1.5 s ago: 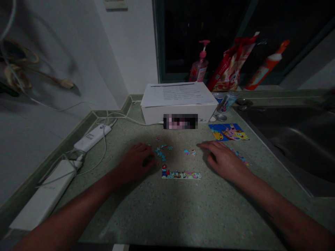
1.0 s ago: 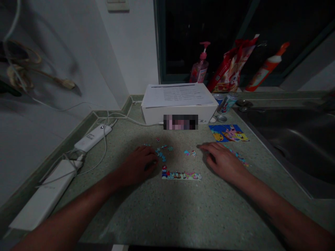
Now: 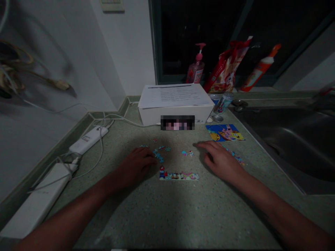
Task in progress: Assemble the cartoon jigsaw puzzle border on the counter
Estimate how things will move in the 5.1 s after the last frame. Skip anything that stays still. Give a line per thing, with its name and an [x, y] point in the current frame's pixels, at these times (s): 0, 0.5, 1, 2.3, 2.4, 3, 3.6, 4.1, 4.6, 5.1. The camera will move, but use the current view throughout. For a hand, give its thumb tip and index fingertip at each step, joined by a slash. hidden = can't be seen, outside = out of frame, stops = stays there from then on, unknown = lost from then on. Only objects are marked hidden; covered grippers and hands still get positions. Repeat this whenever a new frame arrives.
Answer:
pink jigsaw puzzle piece: [155, 140] [155, 140] [155, 140] [155, 140] [155, 140] [154, 139] [155, 141] [158, 143] [180, 160] [181, 162]
left hand: [150, 163]/[157, 165] [150, 163]/[157, 166] [149, 163]/[157, 165] [149, 151]/[151, 147] [149, 149]/[151, 145] [154, 145]/[153, 140] [154, 142]/[154, 142] [156, 143]/[157, 143] [177, 161]/[176, 158] [178, 161]/[177, 159]
right hand: [206, 154]/[194, 146] [206, 155]/[195, 149] [206, 155]/[195, 148] [206, 155]/[195, 149] [205, 155]/[195, 149] [206, 155]/[195, 150] [206, 155]/[195, 151] [198, 155]/[191, 150] [182, 166]/[178, 157] [184, 166]/[180, 161]

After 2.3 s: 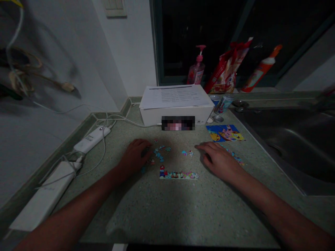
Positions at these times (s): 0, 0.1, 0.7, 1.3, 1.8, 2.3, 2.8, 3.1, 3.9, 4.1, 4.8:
pink jigsaw puzzle piece: [156, 140] [156, 140] [154, 139] [156, 141] [159, 142] [179, 159] [180, 161] [192, 157] [200, 175] stops
left hand: [149, 151]/[152, 146] [149, 149]/[152, 145] [154, 145]/[154, 140] [155, 142]/[154, 142] [157, 143]/[157, 143] [177, 160]/[176, 157] [177, 160]/[177, 158] [158, 149]/[158, 146] [155, 159]/[158, 157] [155, 159]/[159, 157] [156, 161]/[161, 159]
right hand: [205, 155]/[195, 149] [205, 155]/[195, 149] [205, 155]/[195, 150] [206, 155]/[195, 151] [198, 154]/[191, 150] [181, 166]/[177, 156] [183, 165]/[179, 160] [194, 158]/[191, 154] [202, 177]/[200, 174] stops

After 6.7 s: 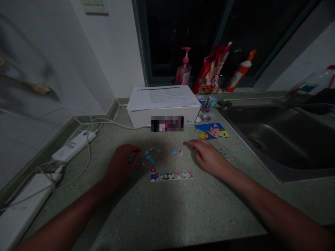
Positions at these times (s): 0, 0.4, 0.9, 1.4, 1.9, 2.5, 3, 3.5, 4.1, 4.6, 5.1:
left hand: [138, 153]/[140, 153] [141, 156]/[144, 156] [147, 163]/[150, 163] [147, 165]/[151, 165] [146, 166]/[153, 166] [146, 168]/[153, 167] [146, 169]/[153, 169] [146, 169]/[153, 168] [146, 169]/[153, 169] [143, 162]/[148, 161] [132, 153]/[136, 152]
right hand: [197, 152]/[184, 144] [196, 153]/[183, 146] [195, 152]/[184, 148] [195, 152]/[184, 148] [196, 152]/[184, 148] [195, 153]/[184, 148] [195, 152]/[184, 149] [195, 152]/[184, 149] [195, 152]/[184, 149] [193, 155]/[188, 156] [193, 154]/[187, 153]

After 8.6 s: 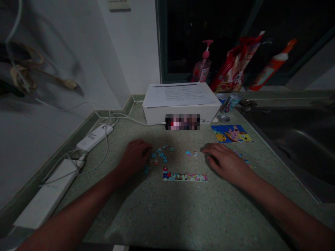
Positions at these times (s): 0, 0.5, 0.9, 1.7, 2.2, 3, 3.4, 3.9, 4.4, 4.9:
dark blue jigsaw puzzle piece: [152, 149] [154, 150] [164, 161] [165, 162] [165, 162] [165, 162] [164, 162] [163, 163] [163, 163] [165, 165]
left hand: [146, 151]/[152, 150] [150, 151]/[153, 150] [161, 160]/[165, 161] [162, 163]/[165, 163] [162, 163]/[165, 164] [162, 163]/[165, 165] [161, 162]/[165, 164] [158, 162]/[165, 164] [159, 162]/[164, 163] [155, 166]/[166, 170]

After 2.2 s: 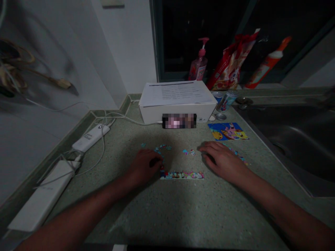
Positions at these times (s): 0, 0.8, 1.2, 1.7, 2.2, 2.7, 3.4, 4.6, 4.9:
left hand: [159, 162]/[162, 163] [159, 162]/[162, 164] [158, 161]/[162, 163] [156, 161]/[163, 163] [156, 161]/[161, 162] [153, 165]/[163, 169] [156, 165]/[162, 168] [160, 165]/[162, 167] [159, 165]/[162, 167]

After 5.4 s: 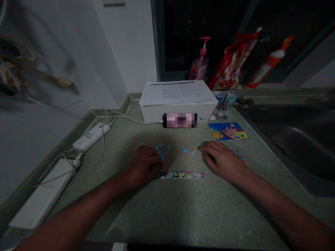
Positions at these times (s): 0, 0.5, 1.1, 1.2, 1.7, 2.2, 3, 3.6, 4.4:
left hand: [155, 163]/[163, 167] [156, 164]/[163, 167] [152, 162]/[163, 164] [152, 162]/[164, 160] [152, 161]/[164, 158] [152, 160]/[162, 159] [158, 159]/[163, 156] [150, 153]/[156, 149] [144, 147]/[148, 146]

